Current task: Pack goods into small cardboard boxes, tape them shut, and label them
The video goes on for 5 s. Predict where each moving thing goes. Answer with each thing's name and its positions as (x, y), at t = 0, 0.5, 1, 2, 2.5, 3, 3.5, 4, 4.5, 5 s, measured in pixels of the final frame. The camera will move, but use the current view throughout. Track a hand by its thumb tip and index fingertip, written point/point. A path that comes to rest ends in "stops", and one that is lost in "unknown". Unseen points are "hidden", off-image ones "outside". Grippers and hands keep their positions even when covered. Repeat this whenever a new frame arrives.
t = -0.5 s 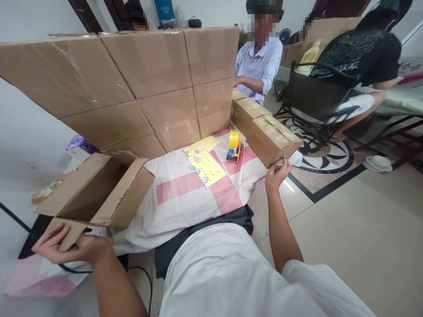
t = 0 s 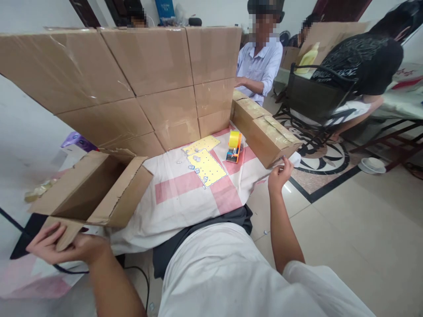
small cardboard box: (94, 194) (92, 194) (97, 195) (132, 175) (146, 167) (140, 177) (141, 173) (139, 172) (137, 171) (143, 174)
purple tissue pack: (77, 141) (77, 141) (77, 141) (77, 141) (56, 137) (117, 155) (146, 165) (147, 172) (143, 171) hidden
left hand: (64, 231)/(68, 234) (68, 228)/(66, 233) (59, 232)/(63, 234) (76, 158)/(66, 160) (54, 139)/(50, 144) (100, 151)/(104, 151) (143, 164)/(142, 164) (138, 179)/(145, 171) (98, 201)/(74, 176) (110, 181)/(93, 173)

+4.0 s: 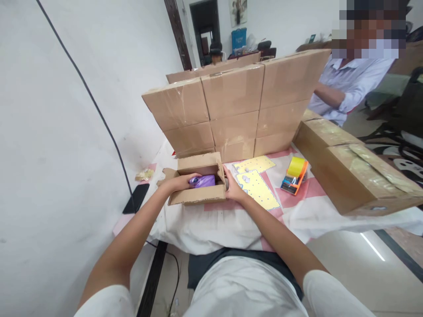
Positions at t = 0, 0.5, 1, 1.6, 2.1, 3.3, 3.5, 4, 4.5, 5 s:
tape dispenser with yellow tape: (294, 175) (294, 175) (294, 175) (294, 175) (289, 175) (251, 178) (252, 177) (257, 178) (259, 182) (266, 204)
left hand: (196, 185)/(201, 179) (171, 197)/(162, 174) (179, 182)/(171, 174) (202, 190)/(199, 178) (206, 182)/(198, 168) (255, 200)/(255, 207) (255, 203)/(254, 211) (255, 205)/(251, 218) (258, 211)/(258, 218) (260, 226)/(261, 233)
right hand: (216, 194)/(222, 163) (219, 193)/(218, 174) (221, 187)/(227, 159) (256, 174)/(265, 159) (295, 167)/(297, 177) (265, 171)/(262, 184) (267, 164)/(265, 179) (273, 164)/(271, 181) (277, 164)/(270, 175) (282, 182)/(275, 189)

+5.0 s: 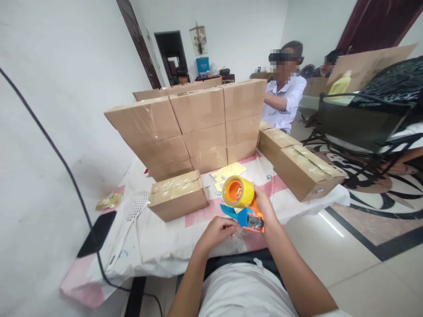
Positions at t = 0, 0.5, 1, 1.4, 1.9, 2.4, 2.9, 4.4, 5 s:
small cardboard box: (178, 196) (178, 196) (178, 196) (178, 196) (178, 196) (178, 197) (179, 195) (377, 242) (359, 214)
tape dispenser with yellow tape: (241, 203) (258, 179) stops
strip of clear tape: (237, 229) (221, 210) (205, 202) (193, 212) (151, 186) (152, 193) (152, 195) hidden hidden
left hand: (239, 226)/(242, 232) (222, 215)/(222, 202) (207, 213)/(207, 197) (193, 219)/(187, 200) (152, 195)/(135, 183) (148, 202)/(155, 198) (153, 204)/(157, 198) (187, 200)/(187, 191) (186, 200)/(186, 192)
right hand: (250, 180)/(246, 188) (266, 162)/(264, 168) (205, 203)/(206, 198) (197, 207)/(197, 212) (152, 184)/(151, 185) (158, 188)/(156, 189) (149, 189)/(156, 181) (363, 272)/outside (350, 233)/outside

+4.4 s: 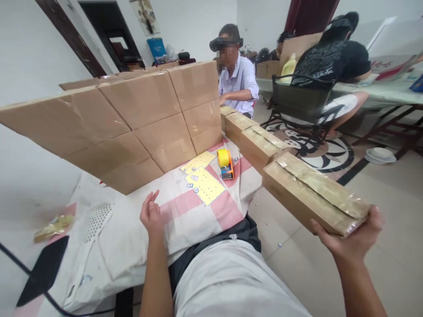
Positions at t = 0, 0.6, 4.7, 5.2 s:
small cardboard box: (314, 195) (303, 177) (277, 151) (277, 151)
red snack packet: (98, 178) (98, 178) (98, 178) (55, 179)
taped cardboard box: (262, 148) (260, 146) (242, 133) (242, 133)
left hand: (151, 201)/(152, 192) (151, 202)/(151, 194) (85, 187)/(82, 188) (41, 189)/(40, 189)
right hand: (305, 221)/(367, 202) (297, 193)/(345, 178) unknown

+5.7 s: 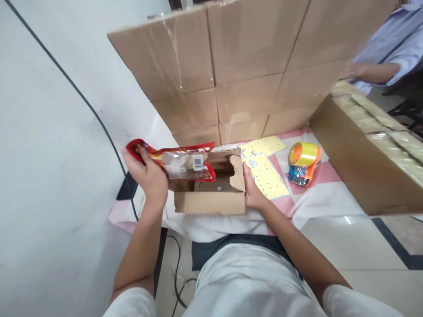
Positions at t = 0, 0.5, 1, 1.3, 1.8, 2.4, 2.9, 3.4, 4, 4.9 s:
tape dispenser with yellow tape: (303, 163) (303, 163) (303, 163) (303, 163) (303, 163) (303, 163) (303, 163) (303, 163) (298, 172) (279, 201)
small cardboard box: (208, 185) (215, 191) (212, 184) (211, 183) (211, 180) (209, 185) (214, 184) (210, 178) (219, 170) (215, 174)
red snack packet: (175, 161) (211, 171) (215, 184) (215, 184) (215, 184) (215, 184) hidden hidden hidden hidden
left hand: (143, 148)/(142, 146) (185, 159)/(185, 158) (187, 172)/(173, 159) (198, 208)/(192, 181) (204, 197)/(194, 190) (185, 206)/(178, 179) (190, 178)/(185, 169) (216, 189)/(211, 178) (236, 179)/(233, 167) (294, 202)/(281, 166)
right hand: (231, 199)/(244, 162) (244, 181)/(234, 173) (246, 185)/(263, 160) (241, 182)/(233, 170) (242, 182)/(231, 174) (241, 176)/(246, 145) (247, 173)/(237, 162) (285, 173)/(294, 159) (312, 159)/(312, 146) (300, 184)/(298, 160)

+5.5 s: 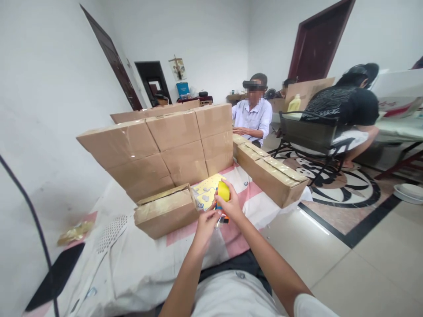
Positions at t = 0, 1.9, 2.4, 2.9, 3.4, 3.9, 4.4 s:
tape dispenser with yellow tape: (223, 199) (218, 209) (229, 186) (229, 189) (225, 185) stops
strip of clear tape: hidden hidden (209, 217) (194, 208) (182, 212) (142, 194) (138, 205)
left hand: (223, 210)/(224, 213) (215, 217)/(218, 220) (209, 215)/(211, 214) (192, 207)/(193, 204) (183, 216)/(184, 211) (133, 216)/(119, 206) (139, 208)/(128, 199)
right hand: (216, 195)/(222, 176) (223, 194)/(216, 195) (228, 185)/(227, 172) (227, 192)/(228, 173) (181, 213)/(182, 214) (144, 196)/(151, 197) (138, 202)/(143, 203)

